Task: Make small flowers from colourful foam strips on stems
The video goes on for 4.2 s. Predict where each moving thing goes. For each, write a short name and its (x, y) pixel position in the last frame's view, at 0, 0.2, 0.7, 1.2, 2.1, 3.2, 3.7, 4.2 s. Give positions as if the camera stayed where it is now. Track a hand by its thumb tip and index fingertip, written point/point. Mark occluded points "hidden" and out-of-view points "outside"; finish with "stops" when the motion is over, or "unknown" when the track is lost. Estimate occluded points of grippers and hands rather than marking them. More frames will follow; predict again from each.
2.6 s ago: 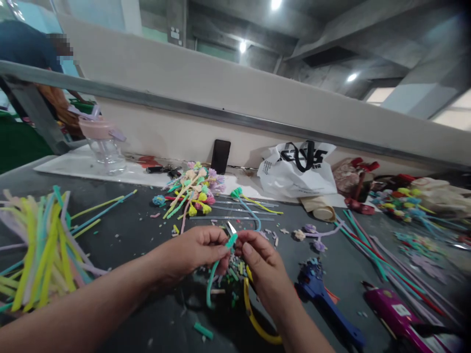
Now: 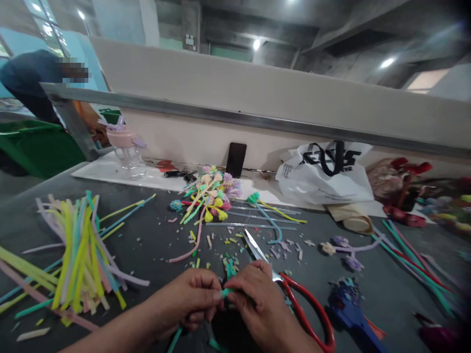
teal fuzzy stem: (181, 330) (180, 331) (168, 340) (175, 340) (178, 337) (155, 335) outside outside
left hand: (225, 292)/(220, 303) (229, 294)/(220, 301) (227, 298)/(219, 306) (218, 270)/(214, 275) (208, 263)/(205, 262) (204, 254)/(206, 250) unknown
right hand: (231, 293)/(228, 294) (234, 293)/(234, 304) (228, 296)/(229, 305) (266, 257)/(261, 243) (271, 257)/(262, 243) (218, 340)/(217, 343) (223, 329)/(218, 318) (214, 302)/(203, 307)

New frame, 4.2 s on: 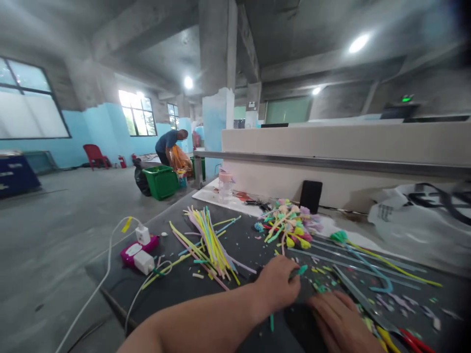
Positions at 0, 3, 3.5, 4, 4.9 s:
teal fuzzy stem: (272, 316) (291, 297) stops
right hand: (320, 306)/(309, 308) (318, 318)/(302, 308) (210, 299)/(209, 261) (210, 305)/(210, 270) (363, 290)/(364, 312)

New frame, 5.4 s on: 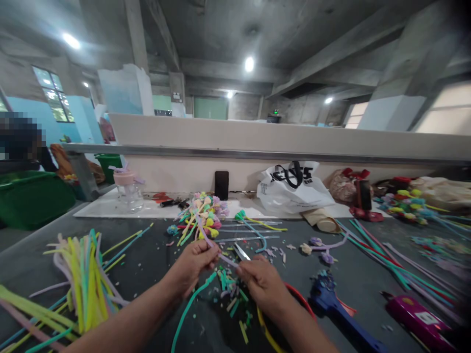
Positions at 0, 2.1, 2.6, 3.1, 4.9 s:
lilac fuzzy stem: (213, 247) (160, 260) (160, 256) (159, 254) (185, 235)
red and yellow handled scissors: (254, 268) hidden (236, 269) hidden (243, 276)
left hand: (220, 248)/(219, 255) (217, 252)/(216, 254) (220, 248)/(218, 251) (218, 249)/(218, 251) (210, 239)/(206, 244)

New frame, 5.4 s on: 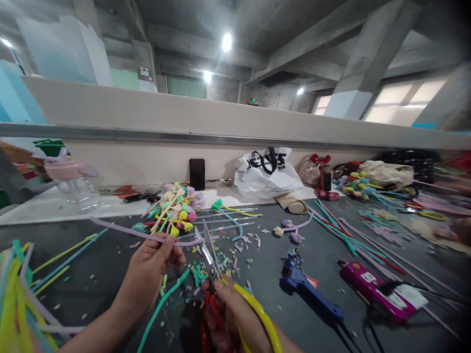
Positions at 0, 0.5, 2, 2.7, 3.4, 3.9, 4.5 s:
lilac fuzzy stem: (146, 235) (146, 235) (143, 238) (146, 238) (161, 234) (164, 234) (167, 241)
red and yellow handled scissors: (214, 269) (212, 268) (203, 279) (205, 280) (211, 277) (214, 270) (210, 273)
left hand: (178, 238)/(173, 242) (177, 237)/(175, 243) (185, 242)/(183, 245) (187, 244)/(187, 251) (163, 227)/(163, 232) (162, 227)/(161, 233) (178, 237)/(174, 239)

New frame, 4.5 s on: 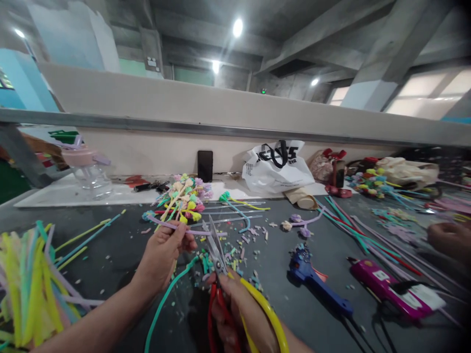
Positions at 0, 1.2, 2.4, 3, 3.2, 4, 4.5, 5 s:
left hand: (190, 225)/(184, 227) (190, 227)/(186, 229) (191, 226)/(189, 232) (191, 226)/(189, 231) (191, 226)/(188, 231) (191, 227)/(188, 232) (182, 222)/(179, 227) (196, 228)/(195, 229)

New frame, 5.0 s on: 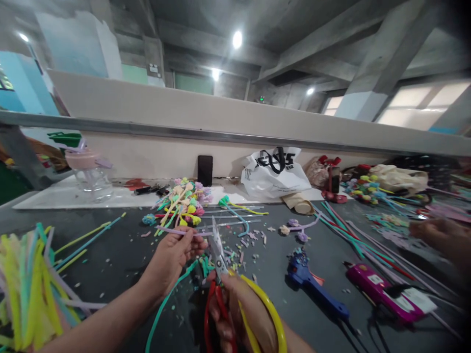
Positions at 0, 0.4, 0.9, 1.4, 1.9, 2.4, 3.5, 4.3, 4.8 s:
left hand: (198, 231)/(197, 232) (196, 233)/(192, 232) (201, 236)/(196, 236) (199, 235)/(195, 236) (198, 235)/(195, 236) (197, 235)/(194, 236) (187, 226)/(184, 230) (200, 233)/(199, 235) (201, 234)/(200, 236)
right hand: (221, 270)/(206, 280) (223, 270)/(209, 278) (222, 270)/(207, 275) (221, 272)/(208, 279) (221, 272)/(210, 280) (220, 271)/(210, 279) (226, 267)/(216, 280) (216, 273)/(210, 294) (214, 273)/(207, 289)

